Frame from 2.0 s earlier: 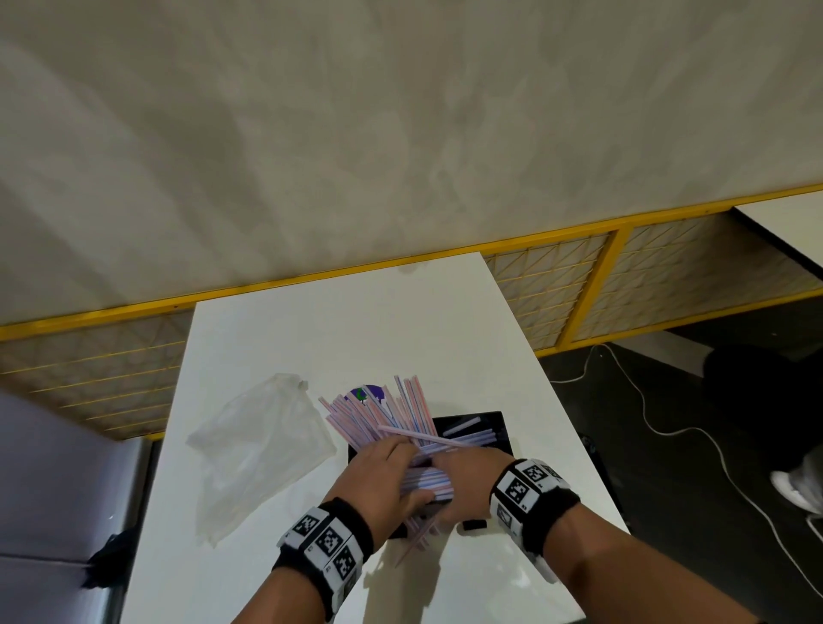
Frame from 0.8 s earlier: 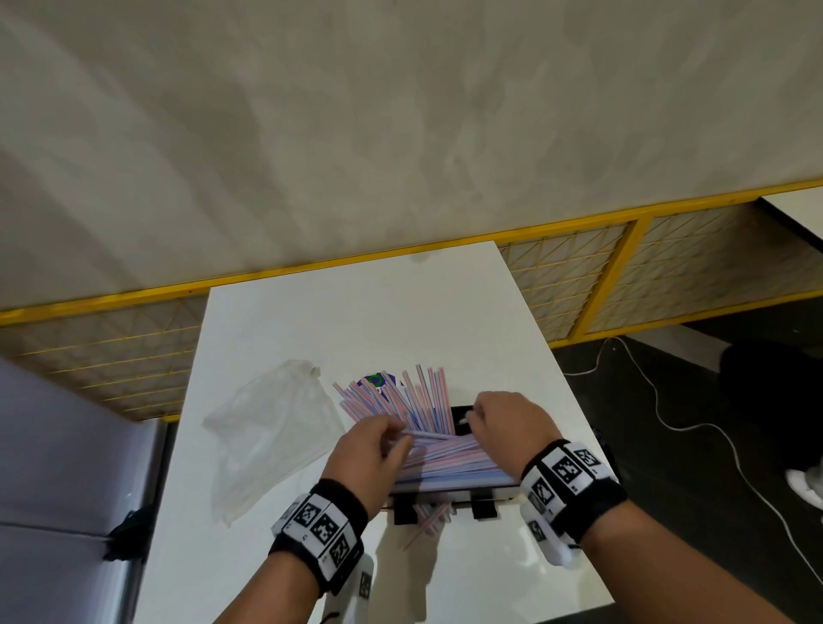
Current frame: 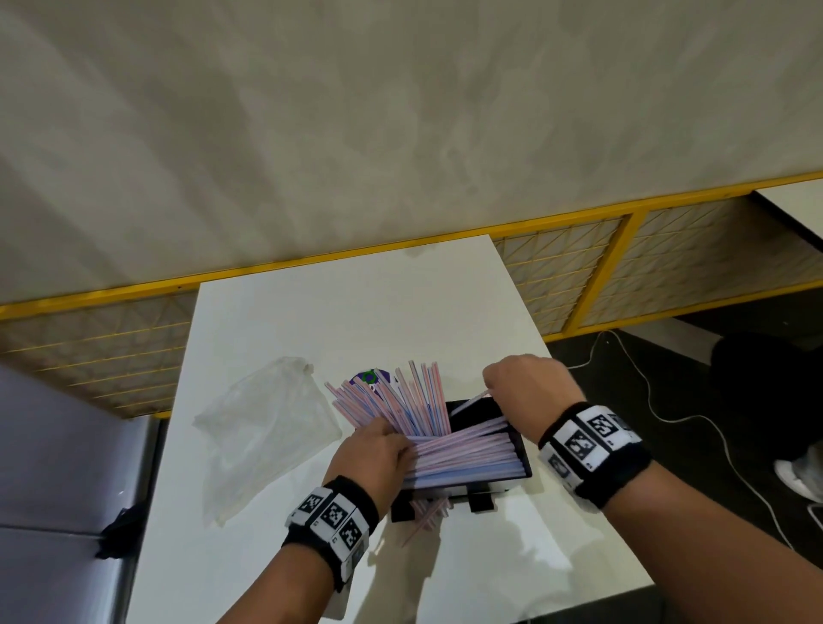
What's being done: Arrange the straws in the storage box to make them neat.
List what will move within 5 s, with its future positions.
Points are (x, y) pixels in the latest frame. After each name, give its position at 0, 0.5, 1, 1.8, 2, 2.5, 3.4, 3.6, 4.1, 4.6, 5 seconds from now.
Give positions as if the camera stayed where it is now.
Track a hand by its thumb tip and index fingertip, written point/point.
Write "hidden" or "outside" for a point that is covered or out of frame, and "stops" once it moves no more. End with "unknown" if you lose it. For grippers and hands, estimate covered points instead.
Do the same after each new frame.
bunch of pink and blue straws: (436, 443) (431, 445) (431, 445) (430, 430) (429, 430) (423, 429) (391, 406) (407, 425) (426, 443) (438, 445) (441, 444)
left hand: (414, 442)/(415, 444) (389, 436)/(388, 433) (362, 425)/(344, 424) (399, 424)/(382, 409) (400, 420)/(388, 406) (388, 406)/(380, 408) (386, 369)/(389, 381) (405, 394)/(408, 405) (361, 389)/(356, 389) (359, 409)/(368, 408) (345, 399)/(348, 398)
right hand: (508, 382)/(500, 388) (555, 412)/(561, 425) (535, 428)/(536, 436) (407, 475)/(410, 442) (409, 481)/(410, 454) (407, 464)/(407, 440) (393, 426)/(394, 377) (424, 426)/(426, 419) (446, 416)/(443, 389) (554, 445)/(534, 418) (532, 473)/(523, 434)

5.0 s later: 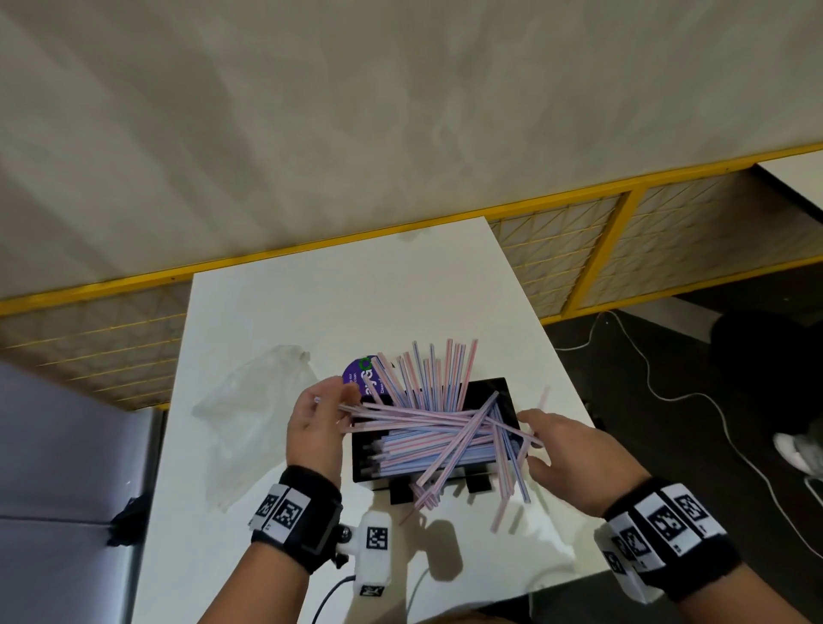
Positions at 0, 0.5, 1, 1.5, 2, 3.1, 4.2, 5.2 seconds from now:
bunch of pink and blue straws: (436, 427) (430, 427) (430, 429) (433, 428) (422, 428) (412, 425) (416, 427) (440, 428)
left hand: (339, 386)/(342, 384) (345, 403)/(358, 400) (349, 401)/(350, 399) (350, 400)/(357, 404) (378, 414)/(371, 411) (402, 423)/(384, 398) (389, 430)/(384, 410) (419, 441)/(424, 413)
right hand: (527, 454)/(518, 415) (466, 429)/(488, 415) (482, 389)/(487, 401) (497, 403)/(482, 398) (444, 425)/(439, 400) (410, 422)/(415, 409) (443, 425)/(430, 393) (480, 366)/(489, 348)

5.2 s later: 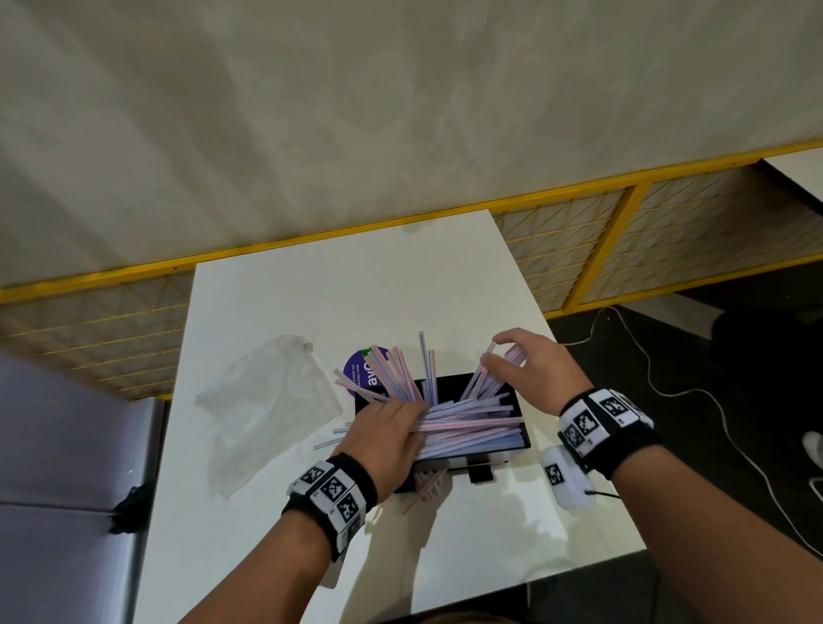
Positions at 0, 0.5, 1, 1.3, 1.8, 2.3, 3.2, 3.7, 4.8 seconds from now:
bunch of pink and blue straws: (444, 418) (445, 419) (455, 414) (447, 412) (427, 416) (413, 422) (420, 424) (427, 426) (420, 419)
left hand: (423, 431)/(427, 403) (444, 443)/(434, 400) (449, 433)/(438, 395) (428, 432)/(409, 403) (410, 435)/(390, 396) (410, 440)/(377, 395) (407, 406)/(409, 407) (397, 427)/(405, 416) (388, 399)/(401, 395)
right hand: (484, 357)/(493, 339) (466, 362)/(467, 362) (565, 309)/(568, 302) (526, 354)/(526, 352) (467, 394)/(465, 379) (437, 463)/(438, 400) (419, 465)/(427, 411) (432, 468)/(435, 388) (431, 456)/(428, 401)

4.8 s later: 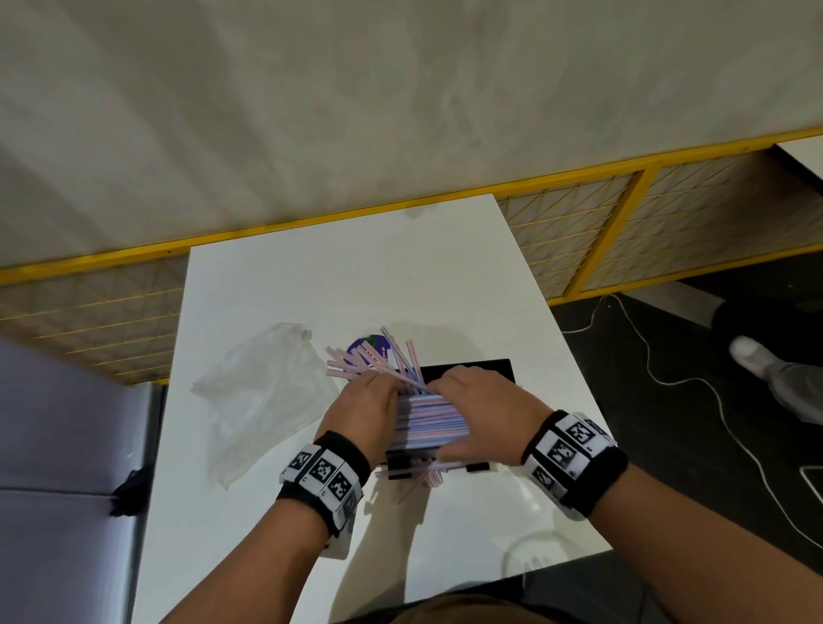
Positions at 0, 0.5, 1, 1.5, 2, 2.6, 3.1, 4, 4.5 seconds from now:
left hand: (390, 391)/(404, 387) (443, 440)/(431, 402) (441, 439)/(424, 403) (433, 435)/(420, 413) (419, 436)/(397, 397) (422, 422)/(419, 399) (373, 401)/(374, 395) (422, 463)/(427, 493) (422, 479)/(419, 493)
right hand: (434, 450)/(431, 393) (441, 469)/(439, 420) (439, 458)/(451, 427) (476, 398)/(469, 392) (417, 423)/(426, 396) (404, 441)/(421, 407) (441, 423)/(436, 406) (466, 448)/(458, 440) (468, 447)/(458, 439)

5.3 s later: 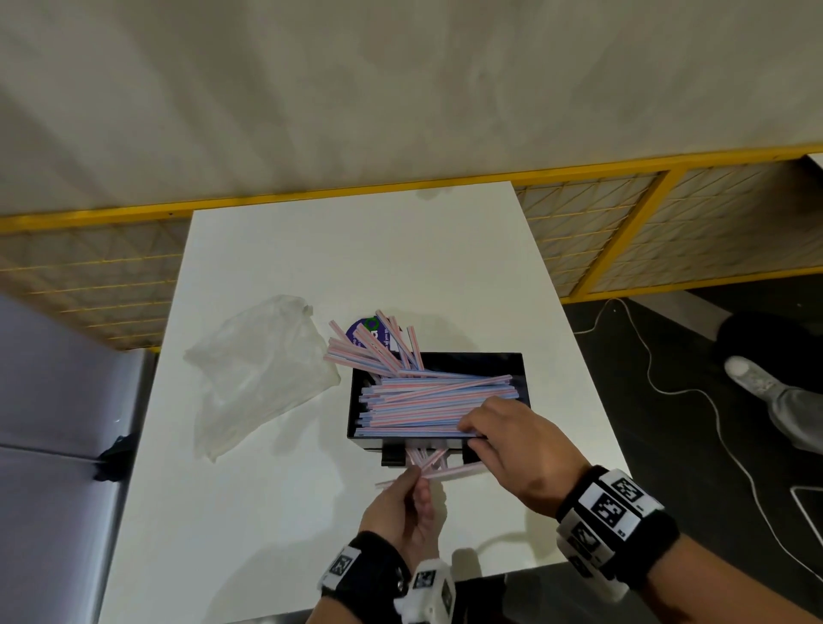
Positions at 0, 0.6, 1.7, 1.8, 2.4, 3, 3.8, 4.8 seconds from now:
bunch of pink and blue straws: (430, 401) (427, 402) (428, 399) (428, 401) (428, 400) (425, 402) (432, 406) (403, 395)
left hand: (422, 467)/(427, 481) (414, 424)/(414, 437) (316, 438)/(317, 442) (346, 476)/(345, 485) (456, 451)/(448, 472) (450, 514)/(447, 545) (411, 525)/(393, 541) (349, 382)/(324, 380)
right hand: (471, 436)/(459, 426) (437, 455)/(438, 403) (476, 425)/(468, 411) (478, 432)/(470, 423) (475, 441)/(467, 439) (473, 428)/(472, 434) (454, 495)/(454, 453) (407, 408)/(403, 377)

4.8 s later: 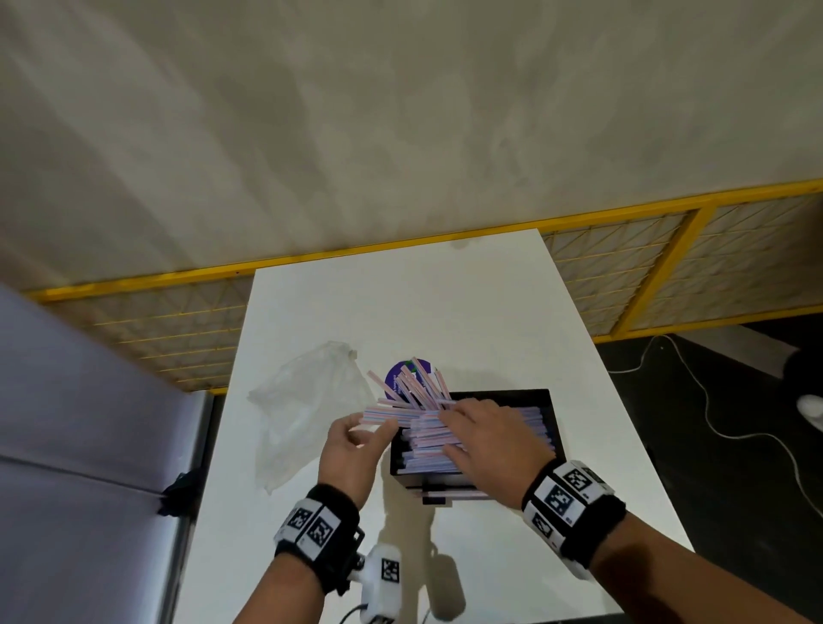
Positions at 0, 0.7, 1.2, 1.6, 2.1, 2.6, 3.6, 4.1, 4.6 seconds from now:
bunch of pink and blue straws: (440, 432) (457, 430) (455, 430) (445, 416) (452, 434) (455, 435) (463, 431) (449, 428) (454, 434)
left hand: (392, 420)/(369, 419) (410, 401)/(406, 395) (382, 376)/(386, 378) (407, 379)/(406, 376) (417, 410)/(411, 408) (447, 390)/(424, 388) (451, 349)/(440, 370) (434, 368)/(430, 380) (431, 397)/(419, 398)
right hand: (444, 445)/(440, 415) (449, 443)/(442, 422) (448, 444)/(445, 422) (441, 423)/(443, 378) (479, 434)/(474, 418) (459, 428)/(454, 407) (464, 435)/(459, 419) (460, 418)/(453, 380) (464, 435)/(463, 398)

